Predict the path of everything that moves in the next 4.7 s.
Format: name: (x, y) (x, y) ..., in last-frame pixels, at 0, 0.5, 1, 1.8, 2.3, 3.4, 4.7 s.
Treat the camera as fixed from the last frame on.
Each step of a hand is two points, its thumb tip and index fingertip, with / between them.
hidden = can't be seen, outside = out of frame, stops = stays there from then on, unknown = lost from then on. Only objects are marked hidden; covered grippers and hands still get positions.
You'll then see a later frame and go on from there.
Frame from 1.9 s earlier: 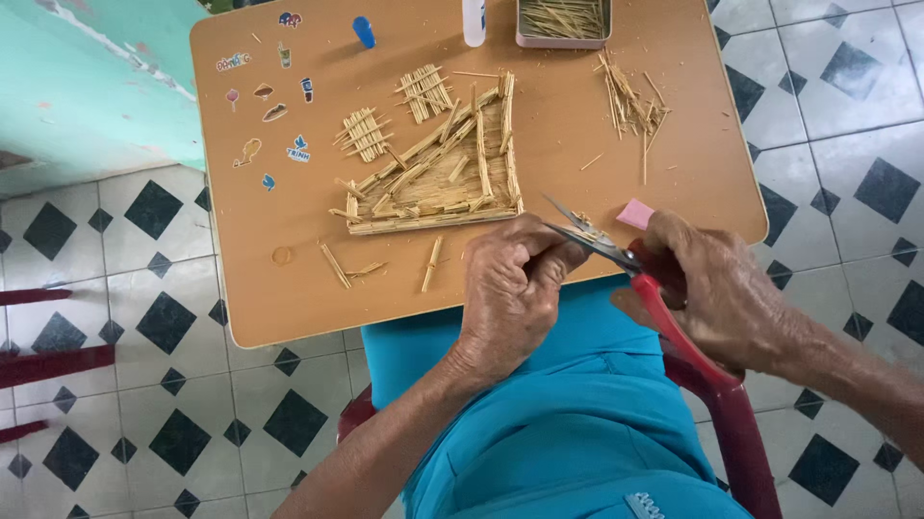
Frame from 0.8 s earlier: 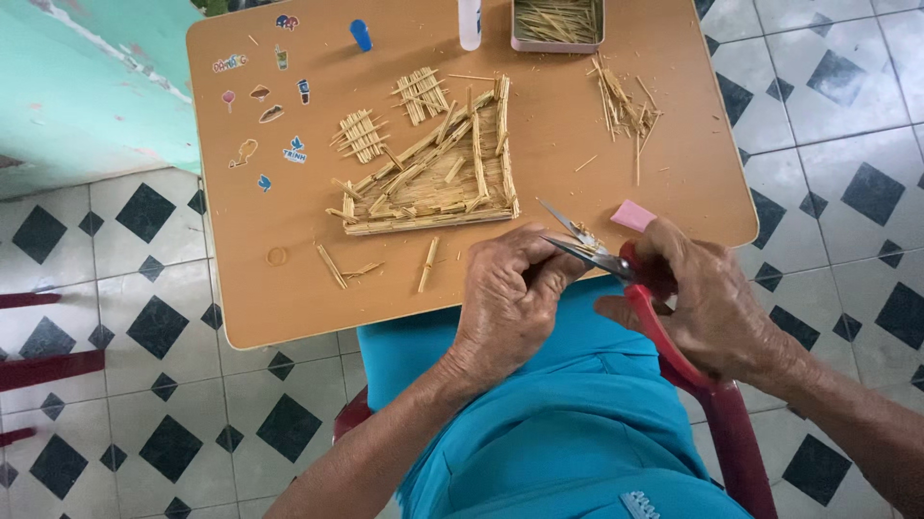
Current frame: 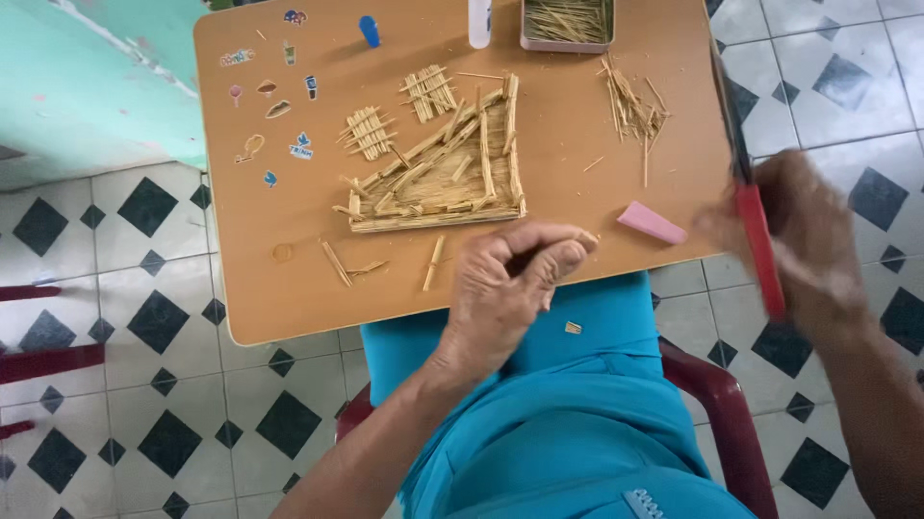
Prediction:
red-handled scissors: (746, 187) (704, 171) (675, 172) stops
small bundle of short straw sticks: (592, 238) (550, 238) (567, 263) (549, 267) (525, 261) (545, 300) (524, 279)
left hand: (580, 250)/(592, 241) (544, 246)/(530, 252) (557, 269)/(554, 276) (532, 281)/(542, 250) (532, 269)/(519, 256) (544, 315)/(553, 317) (511, 295)/(514, 283)
right hand: (695, 225)/(741, 195) (709, 192)/(738, 155) (666, 195)/(667, 179) (576, 258)/(565, 257) (548, 258)/(539, 268) (549, 303)/(527, 296) (541, 277)/(525, 258)

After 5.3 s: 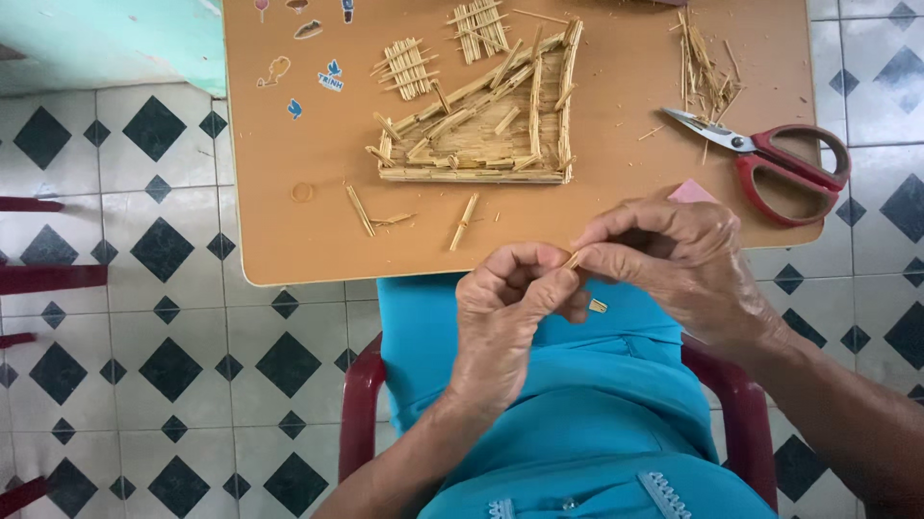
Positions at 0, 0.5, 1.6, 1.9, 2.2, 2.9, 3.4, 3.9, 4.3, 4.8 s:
red-handled scissors: (761, 153) (761, 153) (808, 147) (791, 295) (702, 309) (670, 291) (677, 297) (682, 292) (803, 231) (801, 124)
small bundle of short straw sticks: (572, 261) (584, 262) (573, 244) (596, 257) (618, 268) (604, 276) (606, 279) (623, 279) (617, 267) (609, 238)
left hand: (567, 278)/(565, 266) (588, 283)/(580, 247) (567, 262)/(569, 238) (587, 273)/(592, 252) (604, 284)/(613, 265) (590, 278)/(595, 270) (591, 295)/(597, 278) (602, 291)/(614, 278) (608, 276)/(612, 264) (600, 253)/(596, 242)
right hand: (576, 256)/(576, 254) (592, 256)/(592, 253) (817, 191)/(841, 144) (769, 382)/(755, 266) (686, 399)/(699, 274) (651, 356)/(678, 255) (660, 329)/(688, 269) (675, 320)/(696, 258) (782, 213)/(803, 196) (788, 147)/(839, 133)

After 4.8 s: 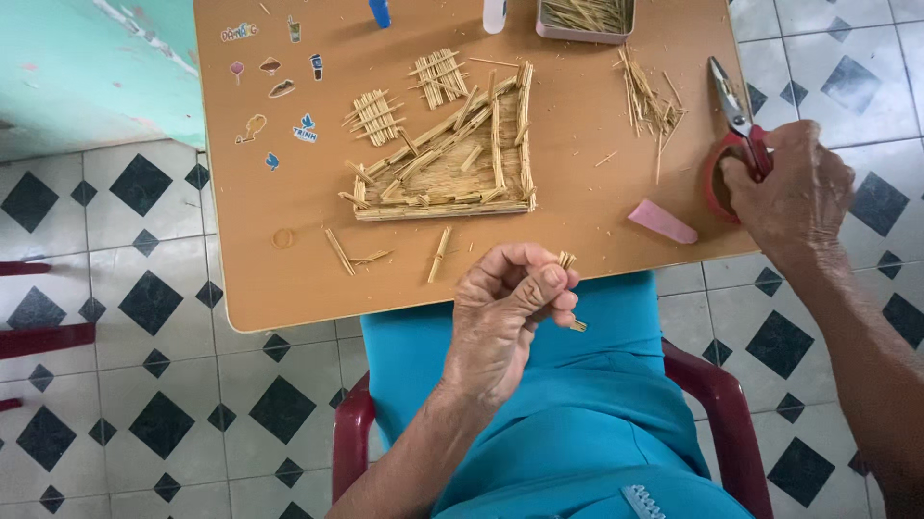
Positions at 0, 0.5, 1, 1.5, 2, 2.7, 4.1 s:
red-handled scissors: (742, 140) (716, 151) stops
small bundle of short straw sticks: (564, 261) (585, 279) (576, 306) (568, 295) (557, 265) (542, 264) (523, 280)
left hand: (558, 276)/(553, 266) (574, 293)/(571, 290) (574, 311)/(569, 310) (566, 300)/(561, 307) (515, 271)/(538, 259) (525, 269)/(531, 262) (511, 279)/(519, 288)
right hand: (733, 161)/(776, 146) (601, 307)/(584, 259) (584, 314)/(578, 308) (579, 293)/(577, 292) (576, 257)/(570, 257) (558, 258)/(552, 260) (532, 276)/(523, 267)

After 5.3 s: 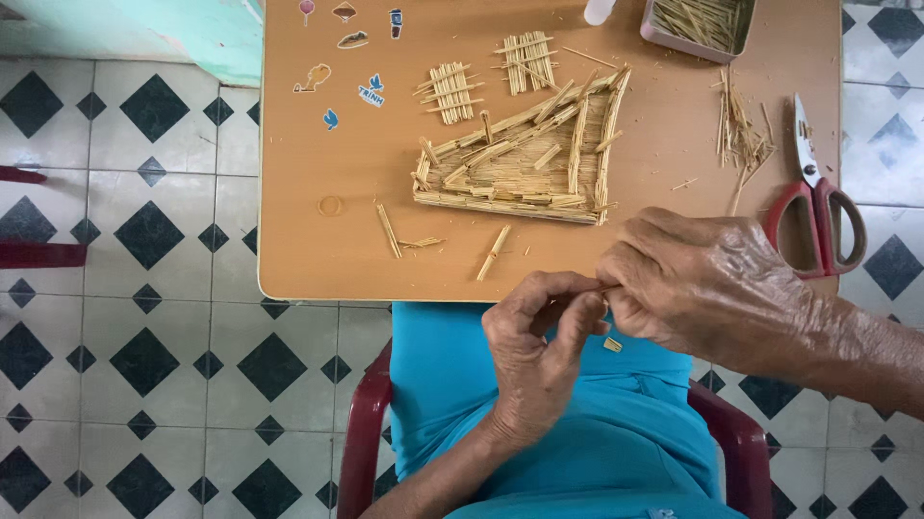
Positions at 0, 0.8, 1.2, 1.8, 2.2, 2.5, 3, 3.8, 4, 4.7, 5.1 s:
small bundle of short straw sticks: (602, 294) (565, 283) (563, 279) (561, 284) (559, 283) (558, 283) (556, 284) (556, 284) (554, 284) (530, 220) (522, 184)
left hand: (597, 293)/(600, 293) (550, 290)/(555, 290) (547, 288)/(554, 286) (545, 290)/(549, 291) (543, 291)/(547, 289) (542, 292)/(547, 289) (541, 293)/(546, 291) (540, 292)/(545, 288) (538, 292)/(545, 290) (511, 242)/(513, 235) (509, 207)/(509, 194)
right hand: (616, 267)/(633, 282) (554, 130)/(572, 147) (560, 135)/(570, 153) (559, 155)/(584, 160) (555, 163)/(566, 166) (551, 164)/(557, 169) (548, 162)/(556, 161) (563, 163)/(562, 169) (551, 165)/(557, 168) (541, 193)/(548, 191) (529, 181)/(540, 170)

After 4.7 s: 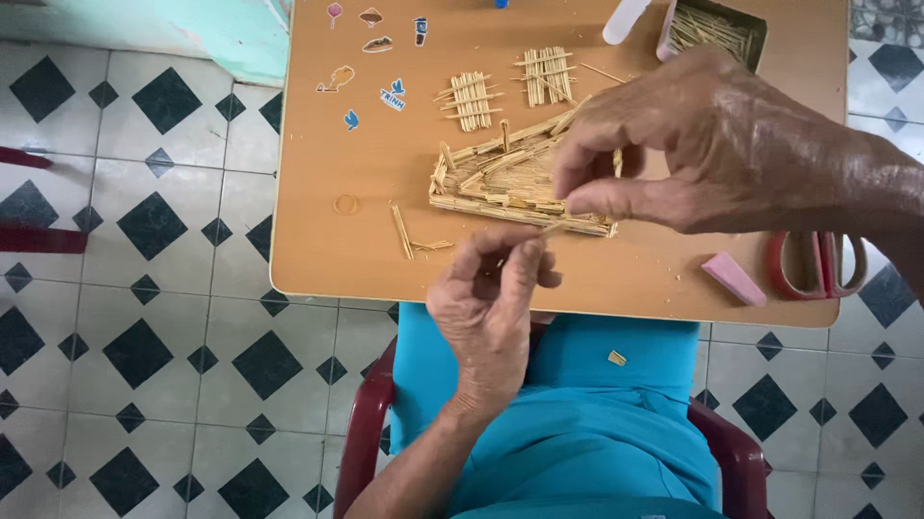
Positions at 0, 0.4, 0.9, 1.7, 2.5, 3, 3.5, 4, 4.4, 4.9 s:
small bundle of short straw sticks: (553, 226) (551, 190) (544, 161) (566, 149) hidden hidden hidden hidden hidden hidden
left hand: (534, 247)/(535, 240) (538, 211)/(538, 199) (532, 178)/(529, 163) (528, 181)/(537, 152) (503, 266)/(516, 257) (545, 291)/(554, 286) (548, 284)/(553, 278) (549, 275)/(558, 270) (553, 277)/(564, 272) (557, 279)/(567, 274)
right hand: (567, 200)/(574, 199) (557, 188)/(569, 177) (554, 156)/(549, 131) (586, 134)/(583, 138) (573, 130)/(589, 139) (555, 160)/(565, 154) (560, 151)/(572, 158) (552, 162)/(576, 159) (554, 162)/(559, 161) (551, 156)/(564, 158)

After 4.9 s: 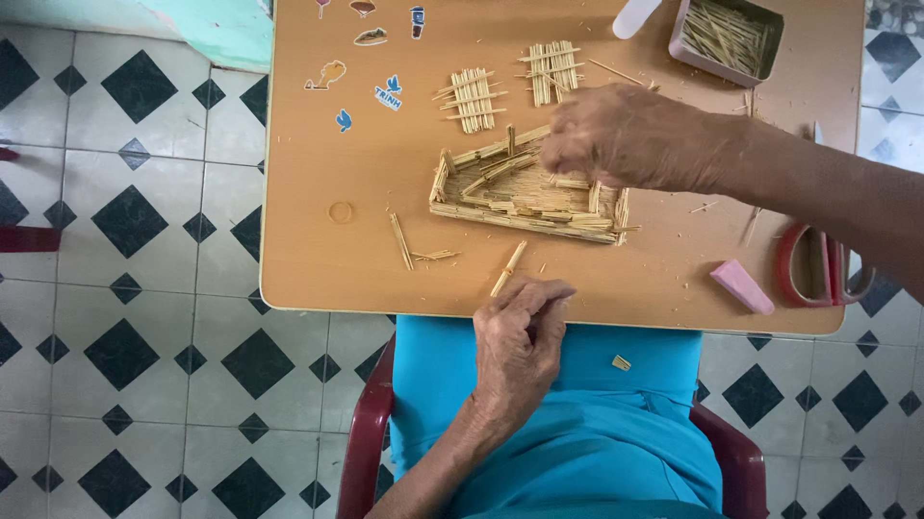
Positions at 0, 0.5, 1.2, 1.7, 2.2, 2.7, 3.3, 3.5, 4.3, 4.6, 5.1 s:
right hand: (555, 161)/(569, 164) (545, 183)/(553, 184) (540, 195)/(548, 193) (539, 197)/(555, 194) (538, 201)/(549, 190) (549, 197)/(555, 192) (540, 196)/(557, 194) (546, 194)/(556, 191) (541, 193)/(559, 191) (544, 199)/(550, 198) (543, 201)/(554, 194)

